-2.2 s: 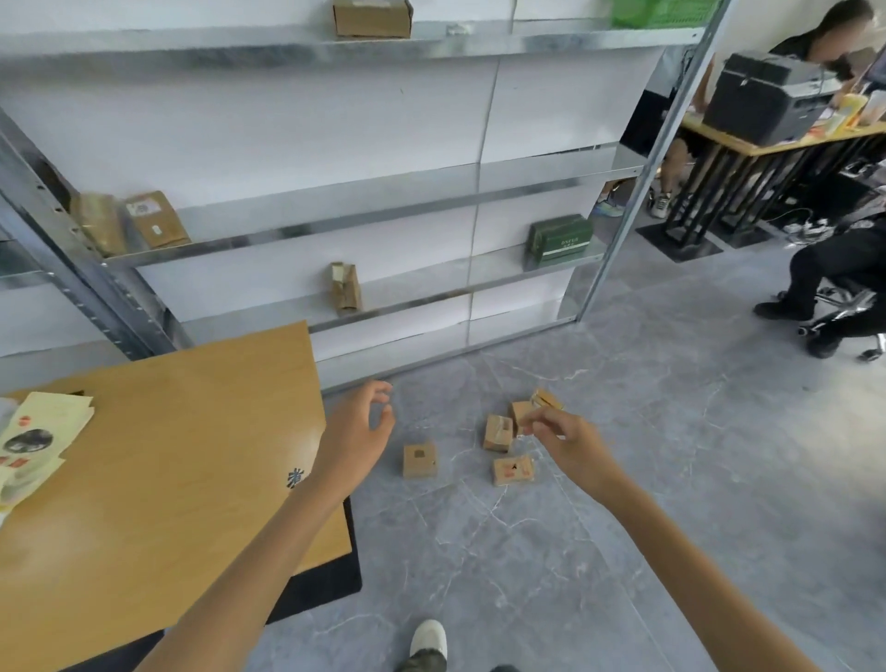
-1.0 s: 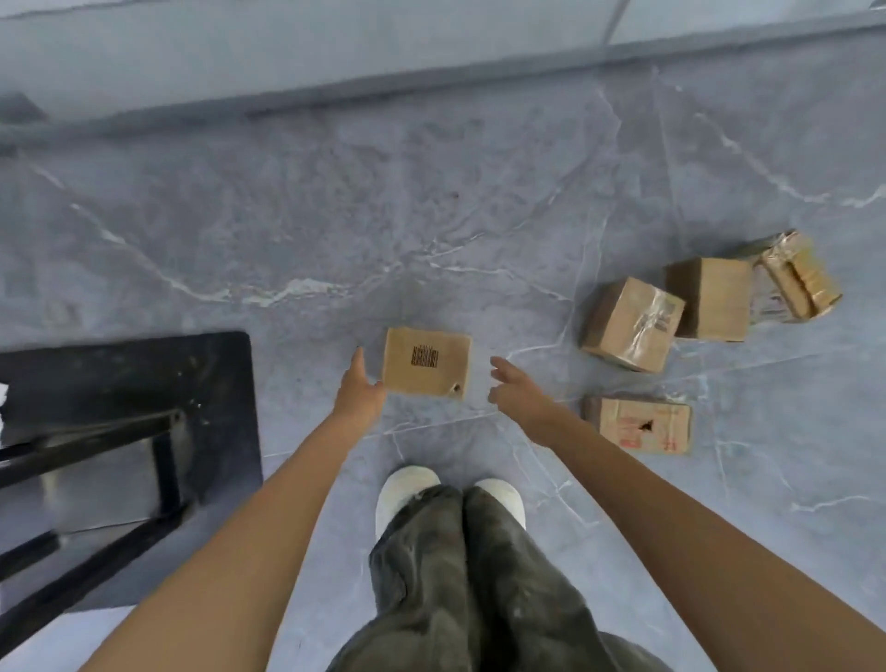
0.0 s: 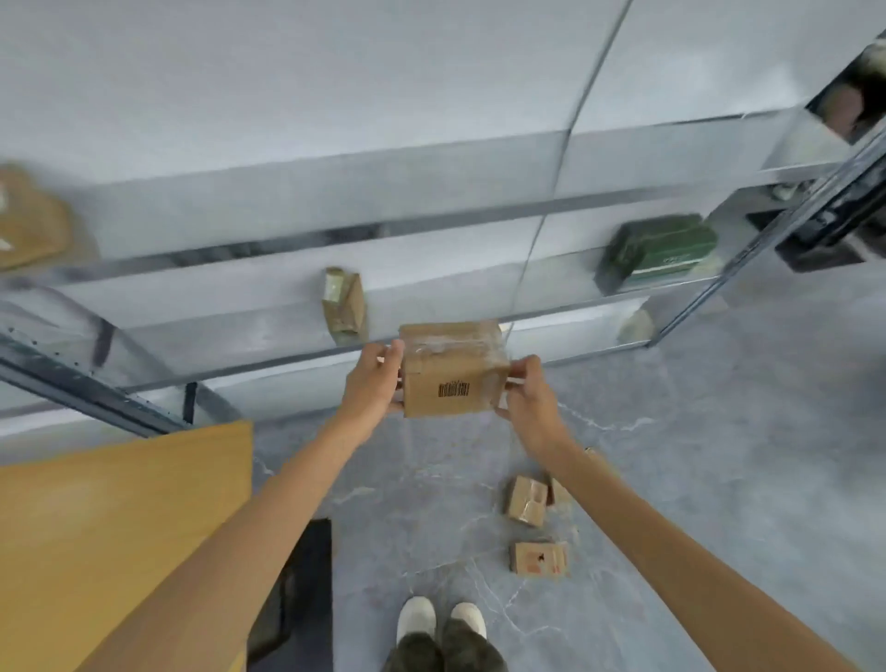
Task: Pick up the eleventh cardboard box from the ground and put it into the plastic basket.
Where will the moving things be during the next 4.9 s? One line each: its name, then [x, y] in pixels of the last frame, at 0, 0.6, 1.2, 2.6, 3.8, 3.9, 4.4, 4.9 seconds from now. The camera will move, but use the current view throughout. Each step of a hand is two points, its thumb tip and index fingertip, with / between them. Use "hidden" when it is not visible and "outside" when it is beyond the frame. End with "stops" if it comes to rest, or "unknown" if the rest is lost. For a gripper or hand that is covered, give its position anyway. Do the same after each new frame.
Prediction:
cardboard box with black handwritten characters: [453, 370] [415, 192] [391, 223] hidden hidden hidden hidden hidden
left hand: [399, 334]/[400, 352] [290, 262]/[311, 171] [303, 255]/[277, 204] unknown
right hand: [508, 391]/[502, 373] [533, 123]/[553, 166] [603, 120]/[671, 55] unknown

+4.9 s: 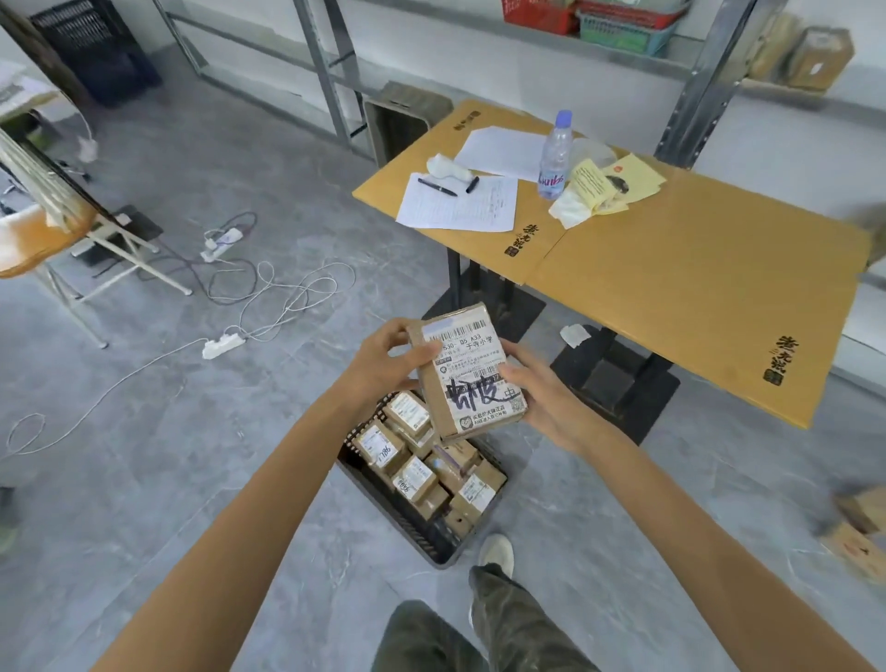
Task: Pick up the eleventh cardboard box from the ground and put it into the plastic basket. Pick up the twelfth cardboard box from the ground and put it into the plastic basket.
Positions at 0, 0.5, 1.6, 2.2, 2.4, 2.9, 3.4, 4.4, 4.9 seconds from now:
cardboard box with black handwritten characters: [467, 371] [418, 352] [440, 531] [444, 530] [445, 531] [443, 512] [433, 470] hidden hidden
left hand: [436, 343]/[432, 335] [395, 347]/[382, 343] [428, 524]/[430, 509] [434, 518]/[434, 508] [435, 517]/[433, 510] [438, 504]/[438, 479] [477, 375]/[485, 377] outside outside
right hand: [492, 365]/[485, 343] [456, 361]/[456, 356] [454, 520]/[469, 526] [435, 540]/[459, 523] [435, 541]/[459, 525] [453, 504]/[458, 506] [499, 396]/[495, 404] outside unknown

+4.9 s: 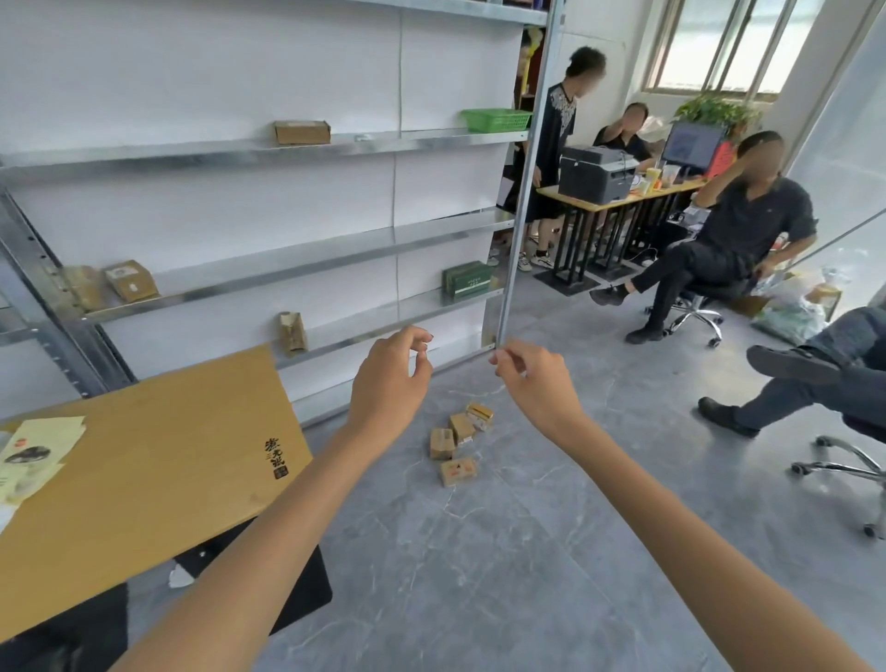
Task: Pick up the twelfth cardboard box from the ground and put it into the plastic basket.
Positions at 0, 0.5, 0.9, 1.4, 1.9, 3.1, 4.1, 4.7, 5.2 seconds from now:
clear-taped cardboard box with shipping label: [442, 443] [442, 443] [442, 443] [442, 443] [442, 443] [440, 325] [451, 175] [445, 185] [447, 191]
left hand: [422, 352]/[430, 336] [408, 301]/[417, 291] [413, 282]/[419, 276] [429, 283]/[432, 284] [430, 372]/[431, 375] [430, 316]/[429, 323] [440, 165]/[434, 170] [439, 172]/[428, 177] [434, 182]/[428, 186]
right hand: [503, 353]/[495, 369] [498, 310]/[492, 322] [489, 297]/[483, 308] [490, 294]/[485, 302] [464, 377]/[460, 382] [453, 318]/[453, 317] [465, 162]/[451, 167] [457, 177]/[456, 180] [470, 174]/[466, 173]

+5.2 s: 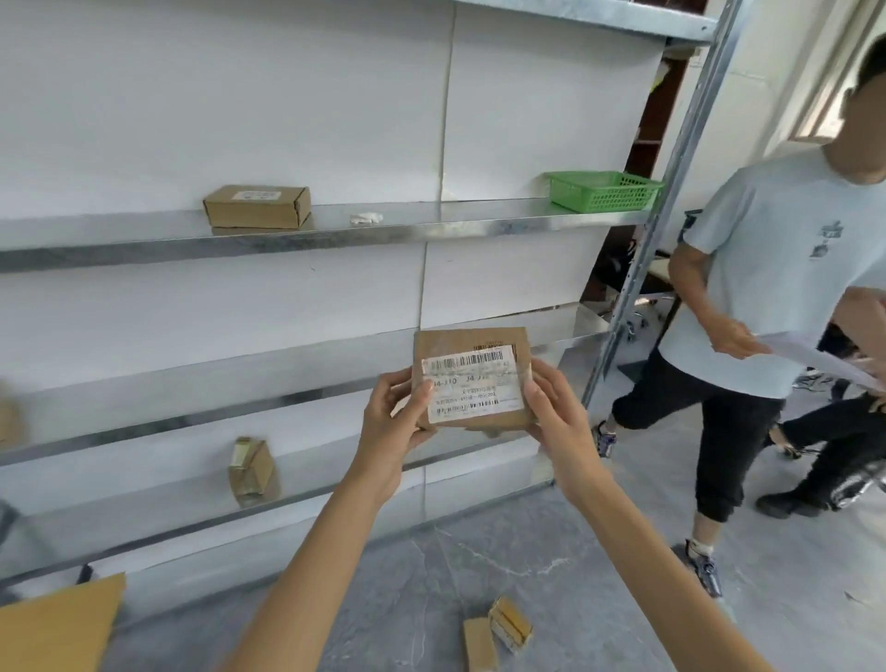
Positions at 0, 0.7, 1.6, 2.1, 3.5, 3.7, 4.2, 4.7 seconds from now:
clear-taped cardboard box with shipping label: [472, 378] outside hidden hidden hidden hidden hidden hidden
left hand: [432, 384]/[424, 377] outside unknown
right hand: [526, 379]/[518, 361] outside/[374, 662] unknown

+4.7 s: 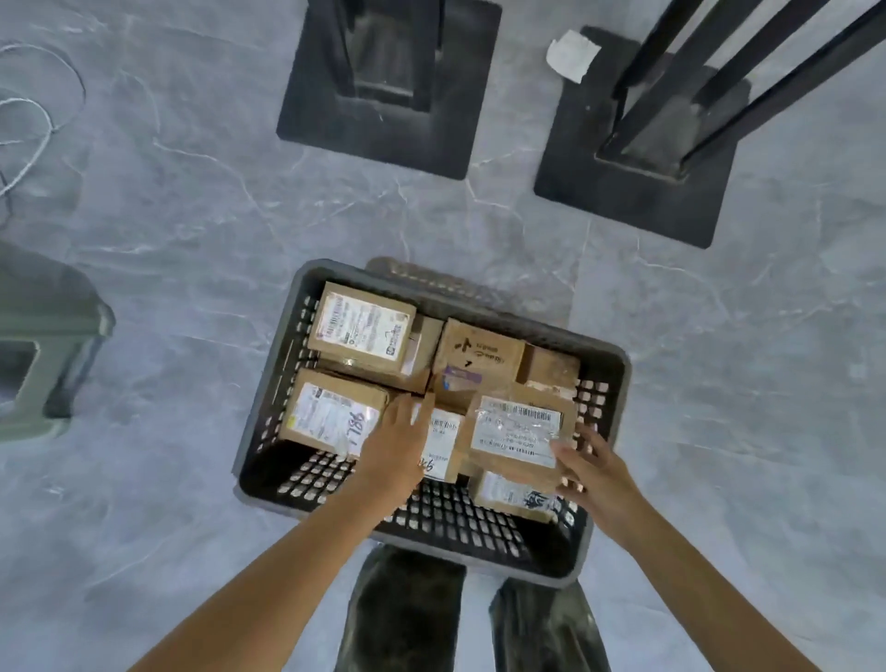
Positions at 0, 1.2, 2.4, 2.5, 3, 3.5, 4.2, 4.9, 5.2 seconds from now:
cardboard box with black handwritten characters: [516, 496] [516, 496] [516, 496] [516, 496] [516, 496] [516, 496] [516, 496] [498, 496] [506, 499]
clear-taped cardboard box with shipping label: [516, 435] [487, 453] [489, 423] [485, 422] [465, 414] [452, 409] [442, 408] [460, 414] [460, 414]
cardboard box marked 9500: [438, 445] [417, 441] [418, 472] [420, 475] [417, 472] [418, 476] [426, 474] stops
left hand: [417, 463]/[429, 390] [390, 455]/[433, 399] [367, 523]/[410, 455] [365, 528]/[409, 463] [396, 503]/[430, 437] [388, 537]/[422, 451] [415, 423]/[416, 393] [419, 474]/[405, 426] [407, 471]/[409, 431]
right hand: [548, 446]/[558, 422] [509, 461]/[516, 437] [516, 436]/[527, 413] [512, 436]/[522, 414] [463, 432]/[491, 394] [457, 427]/[478, 408] [458, 423]/[477, 413] [500, 486]/[522, 452] [528, 489]/[518, 470]

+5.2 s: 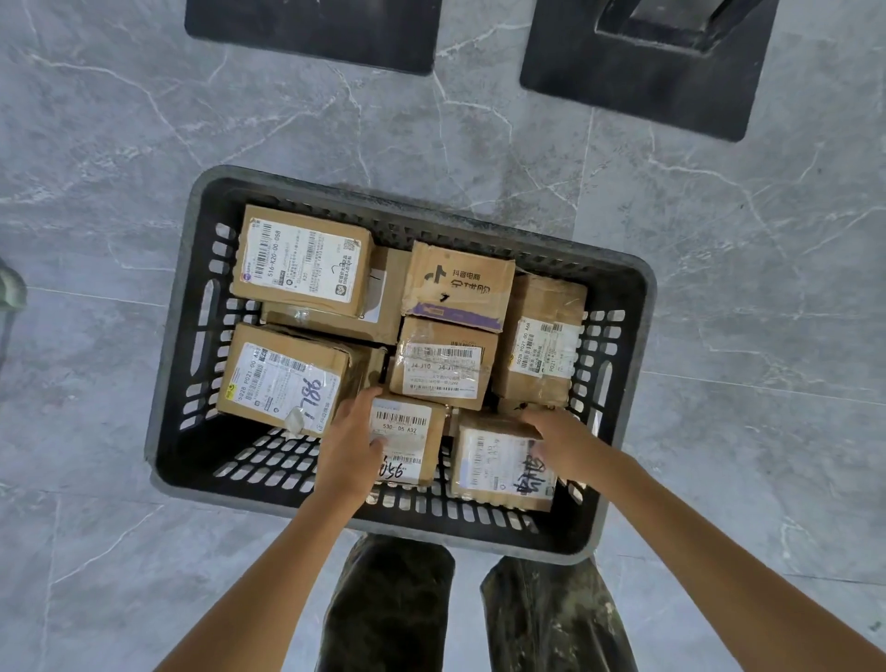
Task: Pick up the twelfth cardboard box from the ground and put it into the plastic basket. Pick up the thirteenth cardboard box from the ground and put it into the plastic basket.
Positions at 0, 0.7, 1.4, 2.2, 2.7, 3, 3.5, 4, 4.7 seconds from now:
cardboard box marked 9500: [403, 441] [424, 446] hidden hidden hidden hidden hidden hidden hidden
right hand: [529, 448]/[516, 427] [513, 443]/[513, 404] unknown

